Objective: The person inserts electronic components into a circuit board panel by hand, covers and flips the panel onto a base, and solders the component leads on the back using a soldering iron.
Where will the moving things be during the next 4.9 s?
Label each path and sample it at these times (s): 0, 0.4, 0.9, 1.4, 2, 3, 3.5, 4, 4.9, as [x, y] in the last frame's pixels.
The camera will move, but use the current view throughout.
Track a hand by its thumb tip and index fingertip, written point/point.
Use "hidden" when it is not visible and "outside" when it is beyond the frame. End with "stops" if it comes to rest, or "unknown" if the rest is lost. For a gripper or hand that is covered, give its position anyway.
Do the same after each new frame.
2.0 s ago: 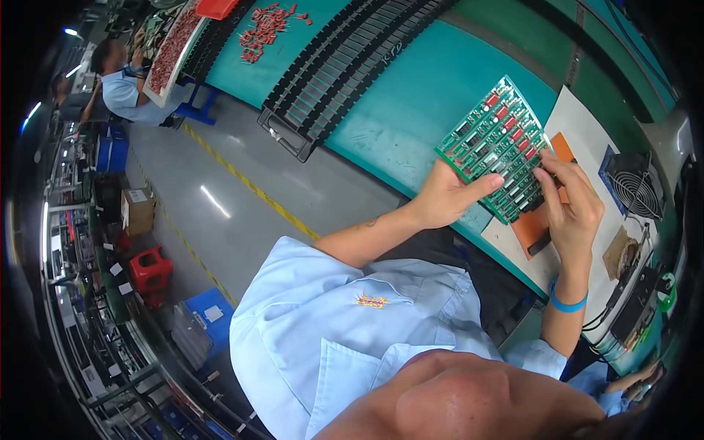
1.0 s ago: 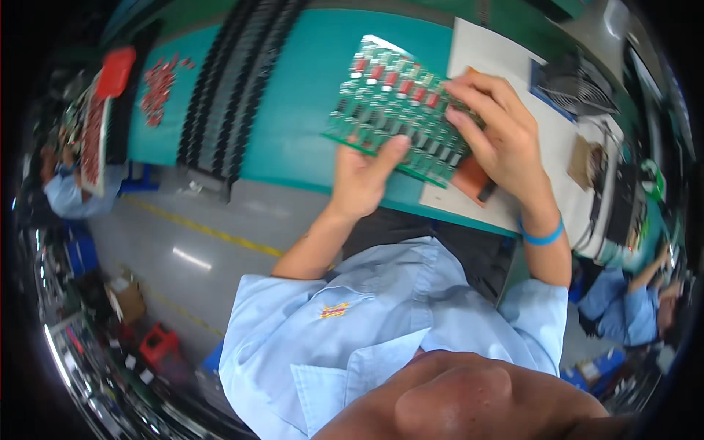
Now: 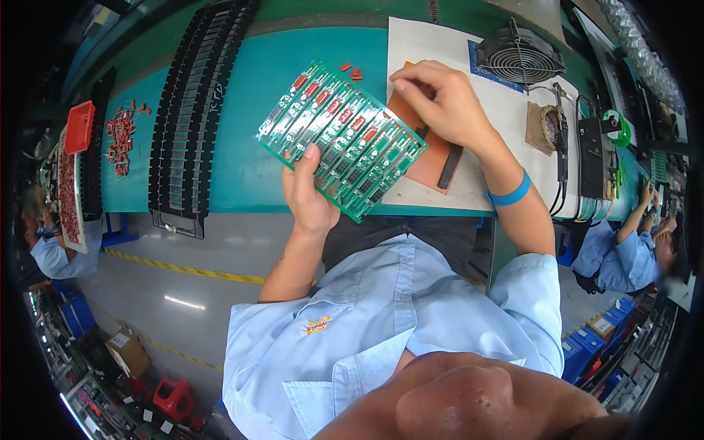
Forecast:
green circuit board panel: [340, 139] [328, 138] [335, 121] [334, 117] [334, 119] [342, 118] [347, 120] [325, 135] [326, 129]
small red capacitor: [370, 134] [356, 122] [360, 102] [366, 101] [367, 101] [374, 104] [379, 107] [350, 117] [352, 107]
small red capacitor: hidden [355, 80] [419, 65] [391, 109] [390, 109] [388, 111] [392, 111] [365, 122] [366, 111]
left hand: [310, 151]/[315, 123] [293, 154]/[301, 125] [317, 146]/[305, 118] [332, 150]/[318, 121] [334, 152]/[316, 119] [337, 149]/[318, 114] [339, 150]/[327, 119] [306, 149]/[298, 119] [306, 149]/[293, 120]
right hand: [401, 91]/[397, 80] [364, 91]/[360, 84] [418, 77]/[408, 69] [397, 118]/[392, 109] [396, 114]/[390, 107] [396, 100]/[399, 76] [394, 111]/[395, 84] [396, 76]/[391, 67] [401, 76]/[393, 71]

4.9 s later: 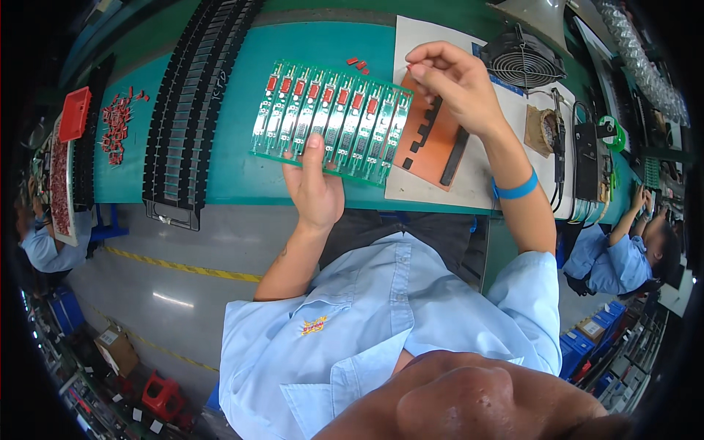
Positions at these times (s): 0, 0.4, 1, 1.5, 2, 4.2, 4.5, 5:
green circuit board panel: [331, 122] [328, 112] hidden hidden [331, 113] [317, 114] stops
small red capacitor: [357, 101] [356, 93] hidden hidden [360, 96] [342, 89] stops
small red capacitor: [372, 106] [370, 95] hidden hidden [373, 99] [357, 90] stops
small red capacitor: [410, 66] [394, 104] [392, 109] [393, 103] [389, 101] [372, 89] [374, 90] [376, 93]
right hand: [409, 73]/[401, 68] [402, 110]/[394, 96] [398, 113]/[392, 103] [399, 111]/[394, 100] [401, 95]/[402, 82] [401, 102]/[393, 92] stops

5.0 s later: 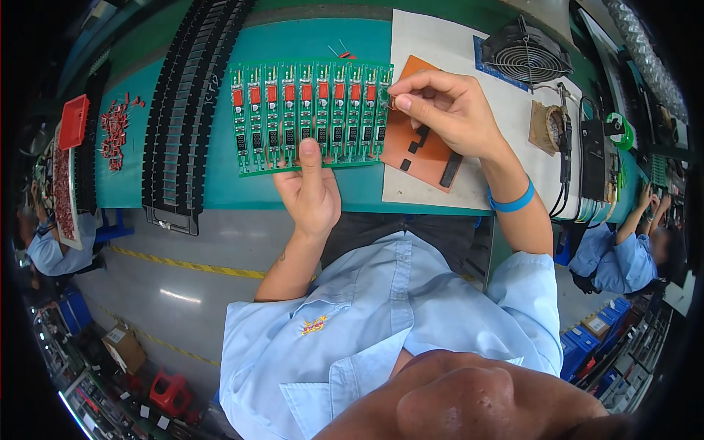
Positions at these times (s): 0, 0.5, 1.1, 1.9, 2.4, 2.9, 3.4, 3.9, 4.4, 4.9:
green circuit board panel: [312, 115] [317, 116] [318, 113] [322, 115] [312, 106] [380, 137] [361, 156] [293, 141] [286, 135] [275, 138]
orange and gray backing plate: [425, 137] [425, 137] [425, 137] [425, 137] [425, 137] [425, 137] [425, 137] [417, 124] [413, 165] [449, 176]
small red capacitor: [340, 90] [345, 93] [340, 89] [345, 87] [330, 75] [361, 103] [337, 133] [257, 126] [251, 121] [240, 125]
small red capacitor: [355, 91] [362, 95] [356, 92] [361, 90] [346, 73] [366, 85] [336, 115] [249, 113] [245, 109] [233, 112]
small red capacitor: [371, 92] [377, 96] [373, 94] [377, 94] [363, 72] [372, 68] [334, 96] [242, 100] [240, 97] [228, 100]
small red capacitor: [393, 100] [392, 98] [389, 97] [393, 98] [380, 72] [378, 52] [334, 79] [237, 88] [236, 86] [225, 89]
left hand: [309, 146]/[288, 116] [307, 148]/[288, 115] [301, 137]/[288, 108] [304, 134]/[295, 105] [279, 150]/[285, 106] [268, 154]/[369, 105] [278, 161]/[348, 112] [233, 168]/[299, 91] [222, 175]/[290, 94] [215, 174]/[285, 86]
right hand: [398, 105]/[390, 95] [395, 98]/[395, 89] [395, 88]/[397, 75] [393, 93]/[401, 78] [385, 125]/[413, 106] [431, 77]/[443, 70] [433, 81]/[426, 63] [378, 117]/[399, 65] [376, 202]/[360, 127] [456, 208]/[457, 179]

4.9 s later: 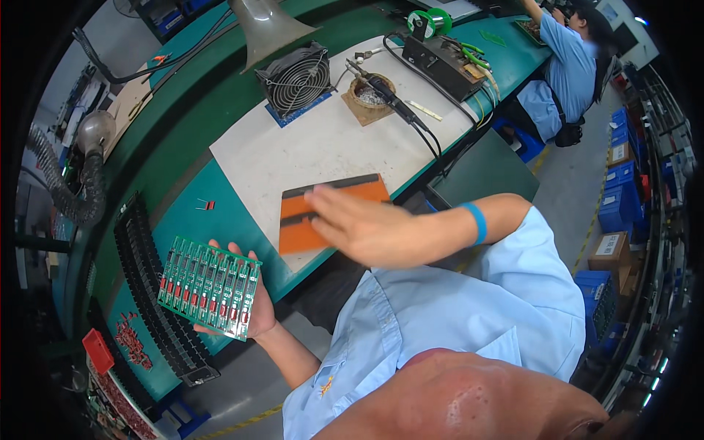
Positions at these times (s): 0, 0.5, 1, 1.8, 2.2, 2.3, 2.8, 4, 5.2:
green circuit board panel: [210, 288] [258, 234] [279, 231] [281, 254] [282, 254] [282, 252] [260, 240] [316, 192] [301, 187]
orange and gray backing plate: [332, 214] [317, 168] [293, 199] [296, 209] [302, 204] [304, 202] [295, 188] [335, 210] [316, 210]
small red capacitor: [186, 295] [232, 231] [258, 221] hidden hidden hidden hidden hidden hidden
small red capacitor: [177, 290] [220, 223] [247, 212] hidden hidden hidden hidden hidden hidden
small red capacitor: [169, 286] [209, 216] [235, 204] hidden hidden hidden hidden hidden hidden
small red capacitor: [163, 282] [199, 209] [225, 196] hidden hidden hidden hidden hidden hidden
left hand: [193, 331]/[193, 255] [229, 275]/[245, 206] [264, 255]/[276, 201] [280, 280]/[289, 224] [280, 285]/[279, 225] [285, 282]/[265, 230] [295, 245]/[256, 227] [244, 188]/[281, 194] [292, 198]/[268, 176]
right hand: [341, 235]/[317, 220] [335, 162]/[317, 137] [303, 206]/[292, 163] [317, 219]/[300, 181] [320, 220]/[308, 182] [320, 217]/[309, 177] [324, 210]/[327, 161] [340, 203]/[340, 199] [337, 211]/[324, 193]

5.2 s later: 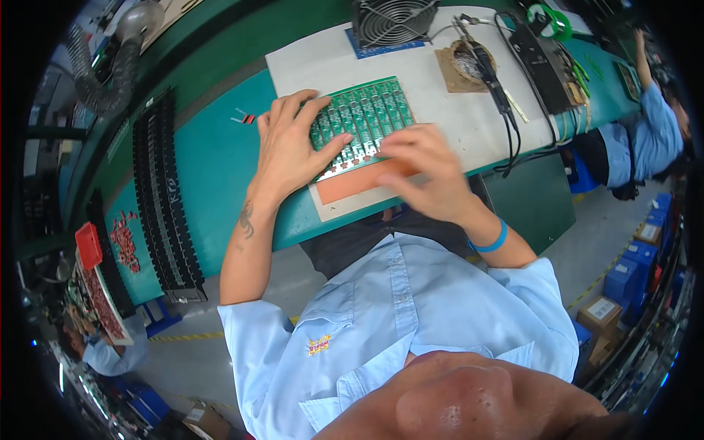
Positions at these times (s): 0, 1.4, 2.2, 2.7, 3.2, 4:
black soldering iron: [486, 71] [489, 126] [475, 136] [474, 135] [501, 117] [467, 136]
left hand: [346, 135]/[326, 103] [396, 126]/[385, 82] [394, 121]/[386, 89] [397, 120]/[387, 89] [397, 120]/[387, 89] [391, 121]/[379, 89]
right hand: [393, 170]/[387, 146] [475, 137]/[487, 109] [464, 156]/[461, 123] [463, 156]/[460, 122] [478, 137]/[488, 102] [455, 157]/[452, 122]

